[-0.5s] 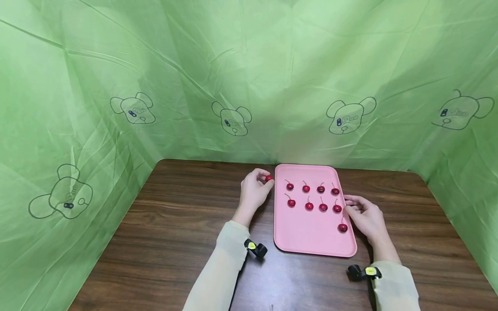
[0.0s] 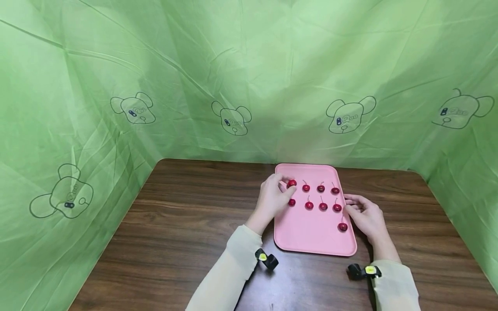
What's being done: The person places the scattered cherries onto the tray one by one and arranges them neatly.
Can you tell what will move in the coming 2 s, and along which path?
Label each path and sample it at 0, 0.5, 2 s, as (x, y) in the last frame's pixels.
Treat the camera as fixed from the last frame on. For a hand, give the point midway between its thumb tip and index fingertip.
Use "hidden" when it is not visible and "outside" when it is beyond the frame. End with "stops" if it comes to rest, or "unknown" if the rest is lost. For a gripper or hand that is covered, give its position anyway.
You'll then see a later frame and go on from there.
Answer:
red cherry: (292, 183) (309, 197) (326, 225)
left hand: (294, 184) (311, 199) (327, 229)

